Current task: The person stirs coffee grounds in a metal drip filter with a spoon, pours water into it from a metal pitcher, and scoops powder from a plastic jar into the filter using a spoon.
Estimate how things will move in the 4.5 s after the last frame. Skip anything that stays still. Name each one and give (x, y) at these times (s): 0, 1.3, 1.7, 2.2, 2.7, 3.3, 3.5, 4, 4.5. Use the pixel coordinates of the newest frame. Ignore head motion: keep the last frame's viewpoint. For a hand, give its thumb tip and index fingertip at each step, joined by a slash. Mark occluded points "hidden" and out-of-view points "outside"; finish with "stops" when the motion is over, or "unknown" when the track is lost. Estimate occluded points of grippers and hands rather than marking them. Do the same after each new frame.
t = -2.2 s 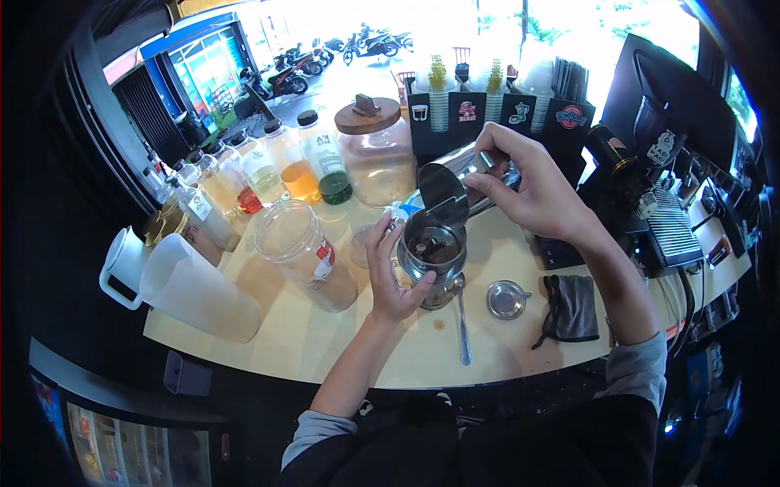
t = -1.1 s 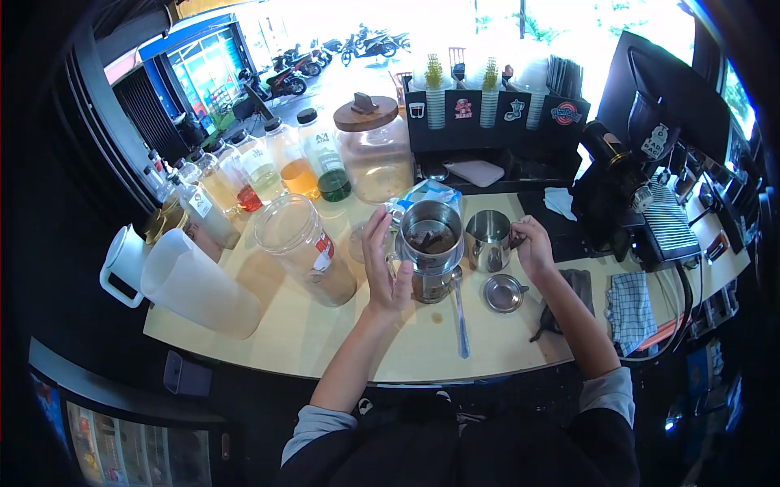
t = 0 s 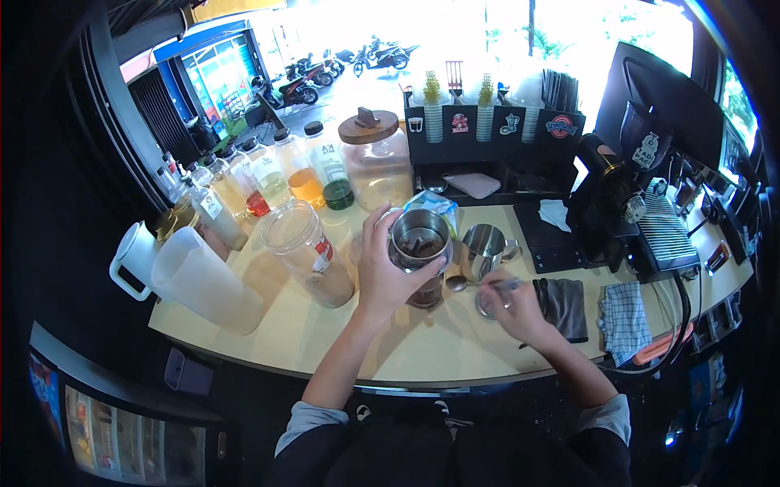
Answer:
metal spoon: (485, 284) (452, 247) (452, 240) (454, 233) (464, 225) (468, 214) (468, 211) (451, 222) (441, 239)
left hand: (437, 259)/(400, 211) (425, 263)/(401, 204) (427, 262)/(406, 201) (428, 264)/(411, 202) (429, 264)/(415, 206) (429, 265)/(411, 204) (430, 263)/(406, 203) (431, 265)/(407, 209) (434, 259)/(431, 223)
right hand: (483, 295)/(481, 291) (460, 258)/(448, 246) (464, 248)/(453, 242) (470, 230)/(455, 232) (478, 213)/(464, 225) (474, 209)/(464, 221) (475, 207)/(462, 215) (454, 226)/(450, 226) (439, 243)/(439, 234)

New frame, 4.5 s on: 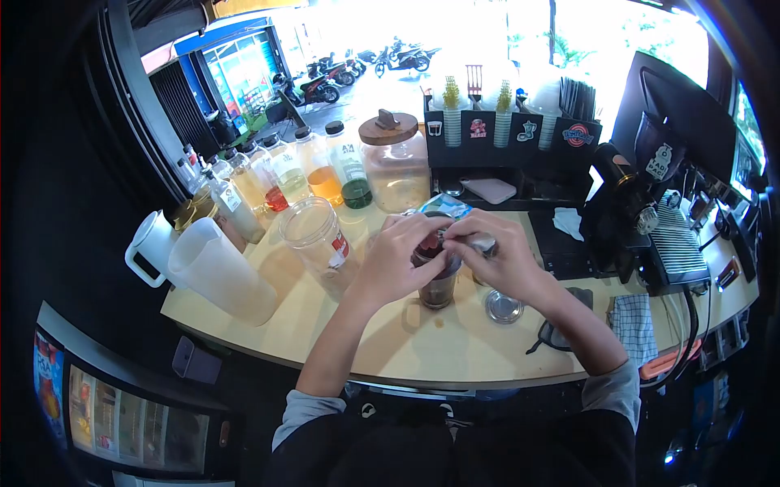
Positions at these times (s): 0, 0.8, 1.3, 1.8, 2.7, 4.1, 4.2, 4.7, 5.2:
small stainless steel pitcher: (487, 262) (499, 254) (496, 199) (469, 197) (466, 195) (478, 200) (474, 201) (452, 202) (467, 219)
metal spoon: (453, 241) (397, 220) (392, 212) (391, 213) (388, 212) (396, 220) (397, 221) (398, 227) (398, 233)
left hand: (447, 260)/(445, 225) (401, 219)/(405, 213) (393, 211)/(398, 203) (393, 211)/(397, 201) (389, 211)/(393, 198) (398, 221)/(402, 206) (399, 222)/(403, 207) (400, 227)/(403, 211) (400, 229)/(403, 213)
right hand: (452, 245)/(452, 236) (520, 249)/(519, 256) (514, 178)/(526, 181) (474, 183)/(490, 177) (471, 185)/(485, 178) (483, 191)/(505, 183) (481, 194)/(502, 184) (453, 194)/(474, 183) (474, 212)/(492, 198)

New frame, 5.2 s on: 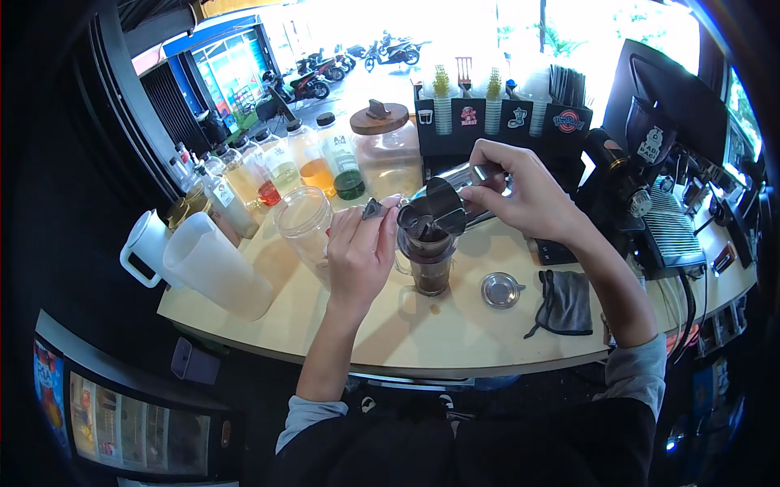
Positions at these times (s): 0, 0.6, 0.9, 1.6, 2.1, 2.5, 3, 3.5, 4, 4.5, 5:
small stainless steel pitcher: (459, 200) (495, 222) (488, 242) (486, 248) stops
metal spoon: (391, 215) (391, 220) (392, 227) (457, 229) (463, 229) (468, 227) (480, 213) (484, 205) (477, 227) (495, 211) (451, 228)
left hand: (393, 212)/(396, 195) (389, 221)/(396, 209) (396, 225)/(402, 212) (444, 238)/(456, 218) (442, 255)/(410, 199) (438, 259)/(421, 199) (434, 258)/(424, 196) (433, 260)/(427, 197) (434, 255)/(419, 193) (434, 249)/(422, 188) (438, 252)/(422, 196)
right hand: (466, 192)/(484, 178) (514, 201)/(523, 206) (511, 224)/(519, 228) (483, 246)/(474, 211) (475, 246)/(466, 234) (499, 221)/(486, 221) (512, 186)/(495, 200) (506, 178)/(490, 196) (513, 211)/(500, 215) (511, 215)/(504, 204) (450, 239)/(448, 218)

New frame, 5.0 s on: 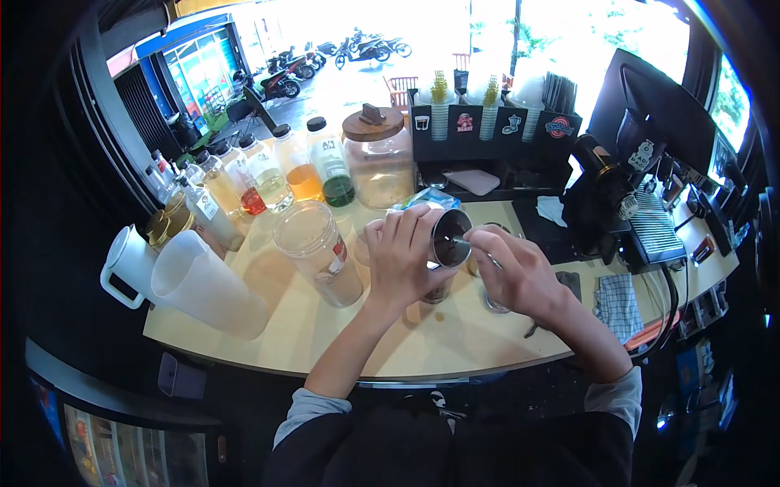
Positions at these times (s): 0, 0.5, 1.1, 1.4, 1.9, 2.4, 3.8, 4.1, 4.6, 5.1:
metal spoon: (477, 248) (474, 227) (474, 229) (479, 236) (482, 240) (488, 244) (478, 234) (446, 230) (402, 214) (390, 211)
left hand: (451, 265)/(440, 213) (450, 270)/(442, 219) (450, 271)/(436, 217) (454, 270)/(434, 212) (453, 269)/(436, 210) (453, 268)/(442, 211) (449, 265)/(429, 203) (449, 245)/(451, 221) (412, 216)/(417, 212) (392, 210)/(400, 204)
right hand: (475, 258)/(475, 239) (466, 218)/(467, 200) (472, 221)/(474, 204) (475, 236)/(476, 216) (478, 246)/(480, 226) (486, 246)/(488, 228) (483, 245)/(484, 232) (468, 245)/(460, 228) (513, 237)/(511, 237) (528, 229)/(527, 242)

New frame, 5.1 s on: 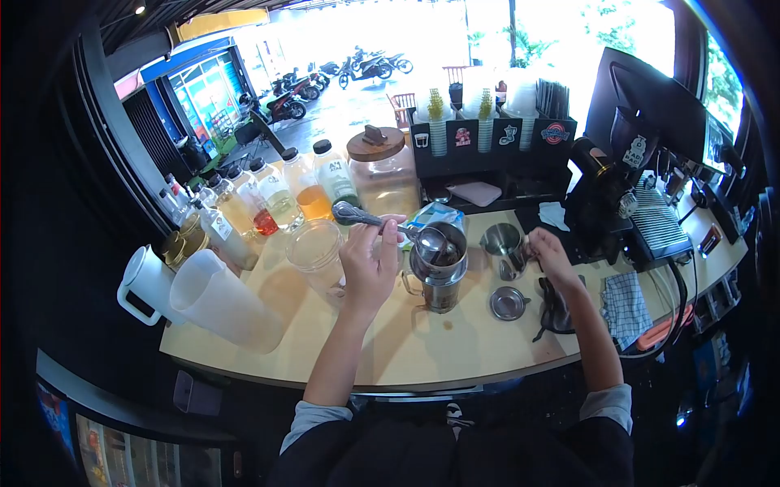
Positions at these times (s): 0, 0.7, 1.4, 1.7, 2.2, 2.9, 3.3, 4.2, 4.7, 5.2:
small stainless steel pitcher: (505, 251) (480, 209) (465, 216) (463, 217) (466, 219) (468, 207) (469, 213) (463, 209) (469, 215) (460, 225)
metal spoon: (391, 225) (390, 224) (390, 223) (388, 222) (392, 224) (392, 232) (385, 240) stops
left hand: (393, 224)/(400, 218) (392, 221)/(397, 219) (392, 222)/(396, 219) (393, 223)/(400, 219) (395, 223)/(400, 221) (401, 233)/(408, 232) (396, 241)/(403, 238) (398, 241)/(403, 236) unknown
right hand: (528, 235)/(528, 248) (492, 189)/(509, 192) (471, 201)/(489, 194) (469, 204)/(487, 194) (471, 208)/(489, 196) (473, 193)/(493, 190) (476, 198)/(495, 190) (471, 199)/(491, 191) (482, 206)/(500, 196) (473, 214)/(493, 204)

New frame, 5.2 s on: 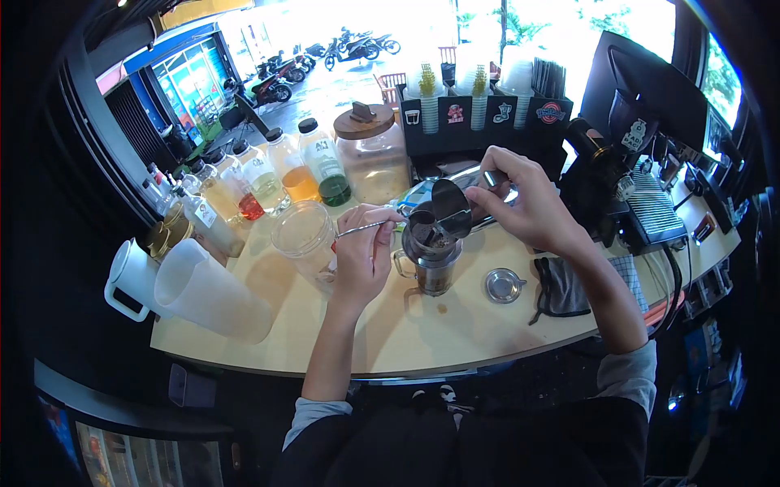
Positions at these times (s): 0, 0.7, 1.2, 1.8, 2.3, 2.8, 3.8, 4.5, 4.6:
small stainless steel pitcher: (464, 203) (490, 209) (501, 227) (500, 234) stops
metal spoon: (380, 223) (380, 223) (389, 227) (420, 223) (481, 225) (478, 243) (477, 237) (479, 230) (480, 225)
left hand: (390, 224)/(396, 217) (388, 223)/(393, 218) (395, 225)/(403, 216) (431, 231)/(442, 215) (450, 254)/(429, 193) (448, 255)/(433, 197) (437, 256)/(424, 192) (441, 257)/(434, 194) (442, 257)/(435, 195)
right hand: (472, 192)/(493, 182) (489, 200)/(508, 191) (514, 208)/(521, 216) (510, 218)/(516, 195) (495, 238)/(494, 225) (490, 258)/(487, 251) (508, 235)/(498, 234) (495, 231)/(490, 226) (497, 227)/(494, 223)

